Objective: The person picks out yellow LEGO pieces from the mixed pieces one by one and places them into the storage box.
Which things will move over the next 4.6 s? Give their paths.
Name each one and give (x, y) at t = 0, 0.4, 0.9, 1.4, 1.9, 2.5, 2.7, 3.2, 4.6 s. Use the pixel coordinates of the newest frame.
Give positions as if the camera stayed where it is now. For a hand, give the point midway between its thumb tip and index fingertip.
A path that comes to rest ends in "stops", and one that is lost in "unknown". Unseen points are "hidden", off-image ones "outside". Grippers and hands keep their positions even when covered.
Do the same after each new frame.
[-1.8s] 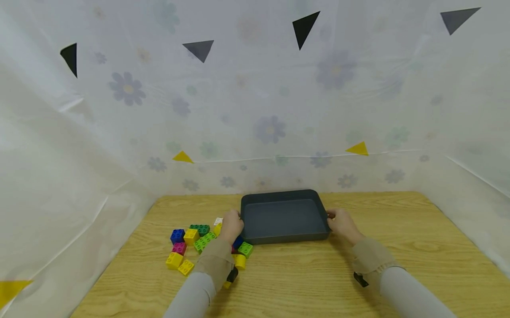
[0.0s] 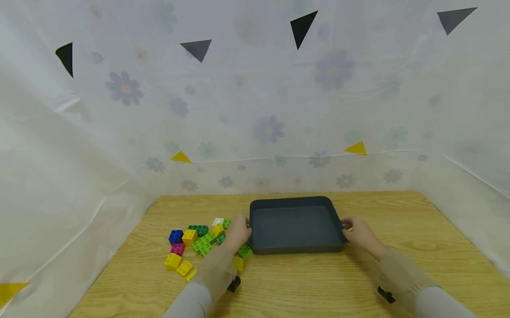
dark gray storage tray: (296, 225) (298, 229) (299, 233) (301, 240) (302, 246) (304, 253) stops
left hand: (252, 228) (254, 232) (254, 235) (254, 241) (254, 246) (255, 254) (255, 256) (255, 254) (231, 273)
right hand: (345, 228) (348, 232) (350, 238) (354, 245) (357, 253) (361, 262) stops

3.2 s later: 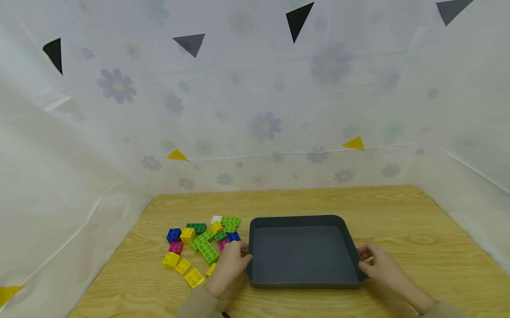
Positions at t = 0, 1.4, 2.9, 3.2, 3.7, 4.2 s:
curved yellow LEGO brick: (213, 269) (213, 269) (223, 273) (222, 268) (230, 237) (254, 210)
left hand: (254, 252) (230, 271) (224, 279) (223, 273) (233, 242) (258, 213)

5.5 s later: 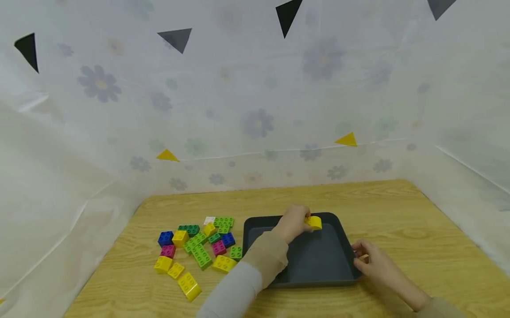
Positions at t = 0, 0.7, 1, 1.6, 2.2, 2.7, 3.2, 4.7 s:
curved yellow LEGO brick: (312, 223) (318, 232) (318, 232) (318, 233) (314, 231) stops
left hand: (315, 226) (318, 234) (318, 233) (317, 232) (318, 207) (292, 202) (250, 211) (200, 291)

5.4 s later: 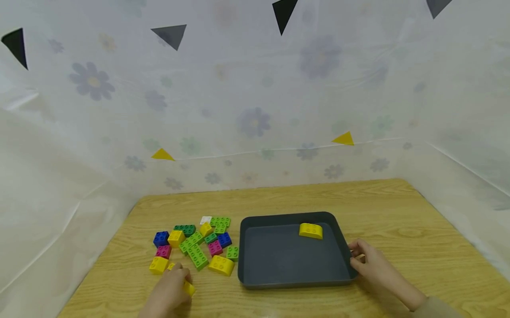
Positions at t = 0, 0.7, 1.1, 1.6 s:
curved yellow LEGO brick: (188, 287) (192, 283) (204, 256) (248, 232)
left hand: (192, 295) (197, 288) (211, 265) (251, 237)

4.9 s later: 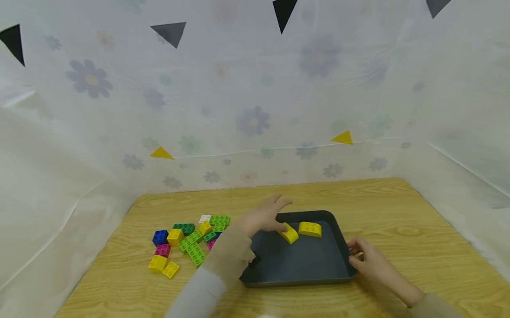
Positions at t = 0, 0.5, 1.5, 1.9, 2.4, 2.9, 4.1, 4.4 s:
curved yellow LEGO brick: hidden (226, 263) (226, 263) (225, 264) (224, 266) (224, 270) (236, 241) (256, 229)

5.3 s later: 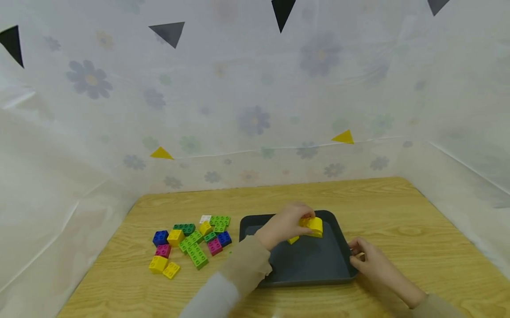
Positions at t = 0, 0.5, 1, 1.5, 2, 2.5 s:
curved yellow LEGO brick: (312, 224) (319, 237) (319, 246) (319, 247) (318, 246) (313, 247)
left hand: (316, 227) (324, 240) (323, 249) (324, 250) (324, 250) (325, 231)

